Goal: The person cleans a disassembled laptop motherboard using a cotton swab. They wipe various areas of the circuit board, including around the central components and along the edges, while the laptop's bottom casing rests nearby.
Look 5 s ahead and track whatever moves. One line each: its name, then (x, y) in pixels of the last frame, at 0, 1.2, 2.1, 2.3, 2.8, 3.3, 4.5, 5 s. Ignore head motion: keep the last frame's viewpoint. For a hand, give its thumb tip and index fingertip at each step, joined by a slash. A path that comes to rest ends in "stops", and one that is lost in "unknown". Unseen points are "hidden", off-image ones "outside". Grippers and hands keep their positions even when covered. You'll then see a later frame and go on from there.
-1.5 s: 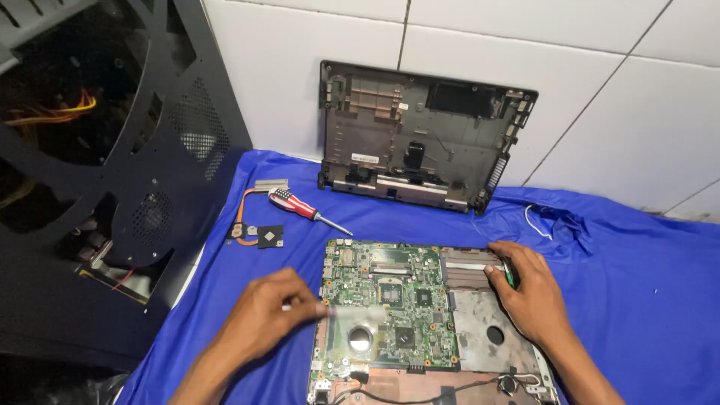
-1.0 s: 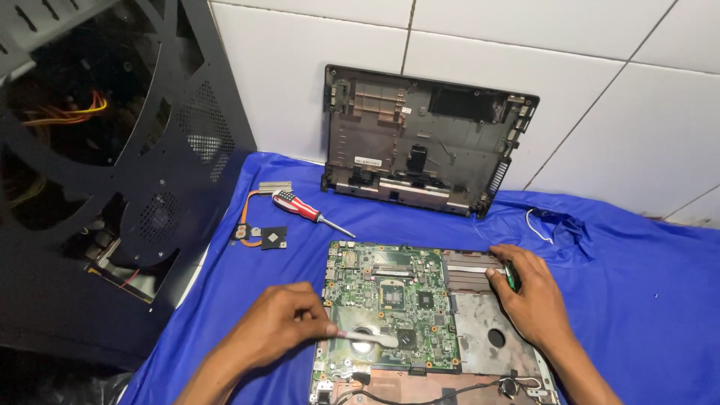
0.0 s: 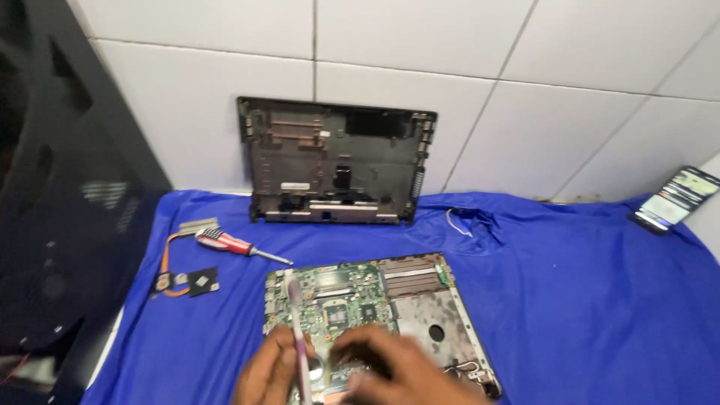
white and pink toothbrush: (299, 337) (420, 299) (413, 327) (408, 346) (403, 365) (407, 360) (421, 285) (401, 290)
left hand: (290, 350)/(310, 359) (286, 341)/(272, 294) stops
right hand: (342, 380)/(336, 347) (429, 301)/(428, 295) (417, 300)/(424, 320) (408, 315)/(430, 334) (405, 327)/(427, 343) (411, 322)/(426, 342) (435, 276)/(457, 275) (414, 300)/(415, 295)

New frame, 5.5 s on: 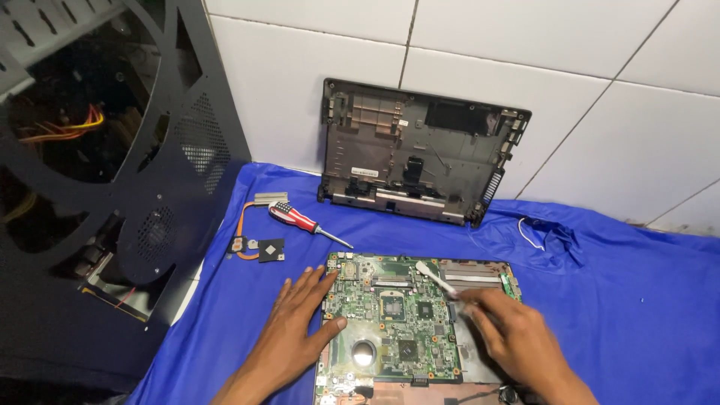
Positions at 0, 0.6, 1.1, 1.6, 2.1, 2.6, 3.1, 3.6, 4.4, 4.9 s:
white and pink toothbrush: (454, 292) (476, 290) (481, 293) (526, 268) (532, 281) (547, 293) (547, 294) (556, 299) (513, 300) (512, 298)
laptop chassis with green motherboard: (432, 341) (432, 341) (432, 341) (430, 340) (417, 339) (423, 338) stops
left hand: (344, 320)/(337, 272) (344, 321)/(337, 273) (344, 321)/(338, 272) (332, 314)/(326, 280) (332, 297)/(325, 268) (339, 299)/(336, 271) stops
right hand: (470, 313)/(459, 299) (498, 303)/(485, 294) (503, 306)/(490, 299) (529, 288)/(539, 299) (535, 298)/(529, 318) (558, 297)/(570, 304) (557, 297)/(567, 303) (561, 294)/(573, 307) (533, 289)/(549, 305) (525, 302)/(528, 299)

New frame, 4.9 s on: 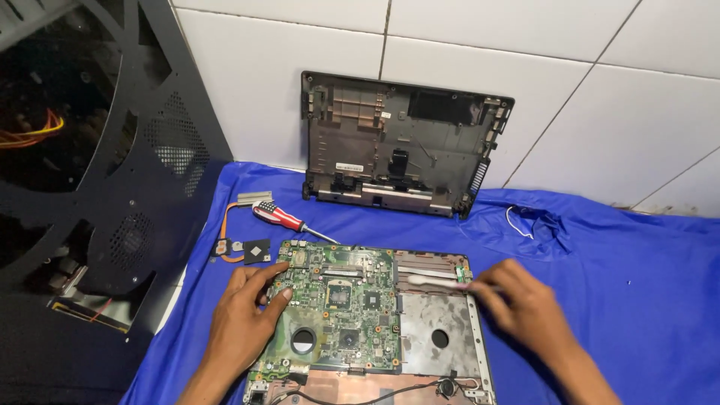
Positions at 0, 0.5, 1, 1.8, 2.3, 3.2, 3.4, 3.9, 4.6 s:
white and pink toothbrush: (461, 287) (453, 276) (500, 270) (443, 268) (457, 278) (453, 286) (471, 288) (469, 294) (461, 331)
right hand: (473, 290)/(477, 287) (472, 290)/(465, 278) (520, 275)/(510, 269) (466, 285)/(454, 267) (482, 287)/(468, 276) (475, 292)/(466, 285) (498, 288)/(485, 284) (489, 281)/(506, 298) (468, 307)/(482, 323)

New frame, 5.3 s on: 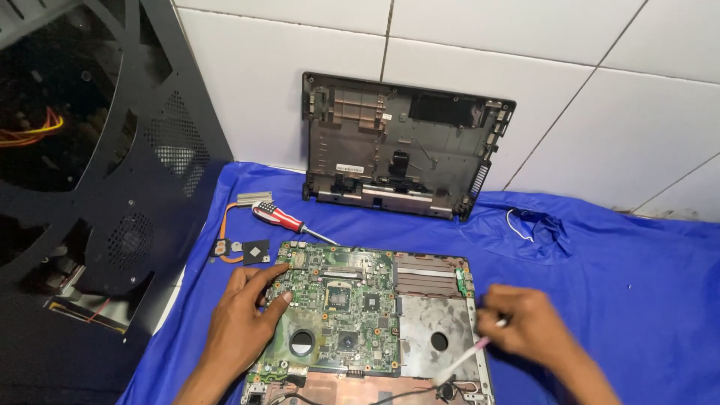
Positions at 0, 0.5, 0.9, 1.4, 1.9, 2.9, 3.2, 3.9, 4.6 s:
white and pink toothbrush: (472, 351) (501, 315) (459, 319) (447, 320) (434, 339) (433, 356) (440, 348) (428, 340) (432, 308)
right hand: (485, 318)/(502, 327) (514, 290)/(531, 302) (474, 294)/(495, 310) (466, 297)/(486, 313) (442, 326)/(456, 337) (444, 331)/(462, 351) (455, 322)/(474, 342) (445, 317)/(468, 337) (451, 301)/(470, 318)

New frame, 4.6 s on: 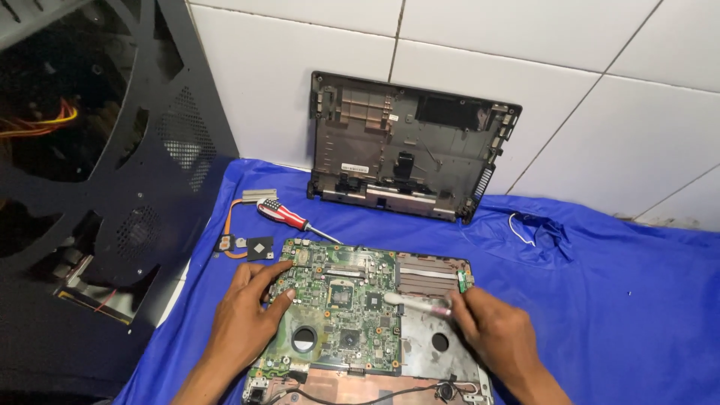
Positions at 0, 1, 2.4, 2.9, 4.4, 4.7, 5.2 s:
white and pink toothbrush: (433, 308) (330, 293) (361, 286) (282, 255) (241, 294) (251, 295) (253, 290)
laptop chassis with green motherboard: (375, 330) (366, 321) (382, 338) (380, 328) (358, 331) stops
left hand: (290, 293)/(290, 263) (315, 308)/(326, 269) (347, 285)/(347, 284) (264, 270)/(265, 273) (225, 296)/(234, 294) (232, 295)/(239, 296) (239, 297)/(246, 297)
right hand: (452, 302)/(470, 319) (430, 320)/(442, 304) (461, 295)/(469, 263) (467, 289)/(479, 267) (470, 282)/(471, 256) (475, 306)/(468, 267) (476, 308)/(475, 266)

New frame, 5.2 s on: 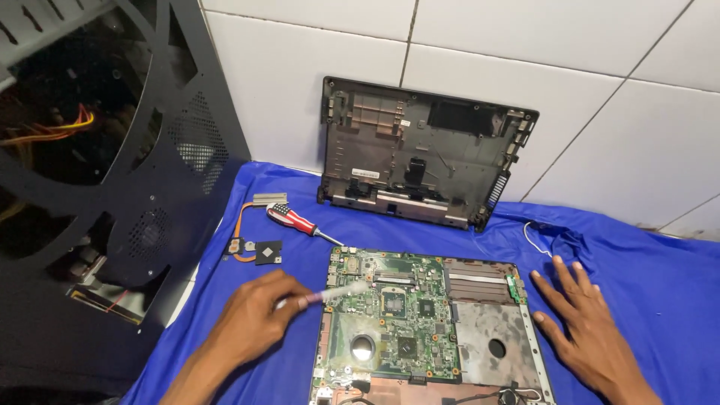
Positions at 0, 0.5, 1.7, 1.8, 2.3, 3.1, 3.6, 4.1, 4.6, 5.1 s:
white and pink toothbrush: (318, 297) (329, 301) (324, 295) (332, 308) (333, 308) (316, 312) (308, 299) (315, 303) (322, 312) (316, 301)
left hand: (306, 304)/(312, 304) (313, 304)/(317, 305) (314, 303)/(311, 305) (319, 311)/(317, 312) (320, 311)/(317, 313) (300, 312)/(299, 317) (293, 306)/(291, 308) (300, 307)/(301, 310) (304, 312)/(306, 313) (302, 305)/(303, 307)
right hand: (538, 315)/(535, 272) (452, 402)/(437, 321) (451, 396)/(432, 326) stops

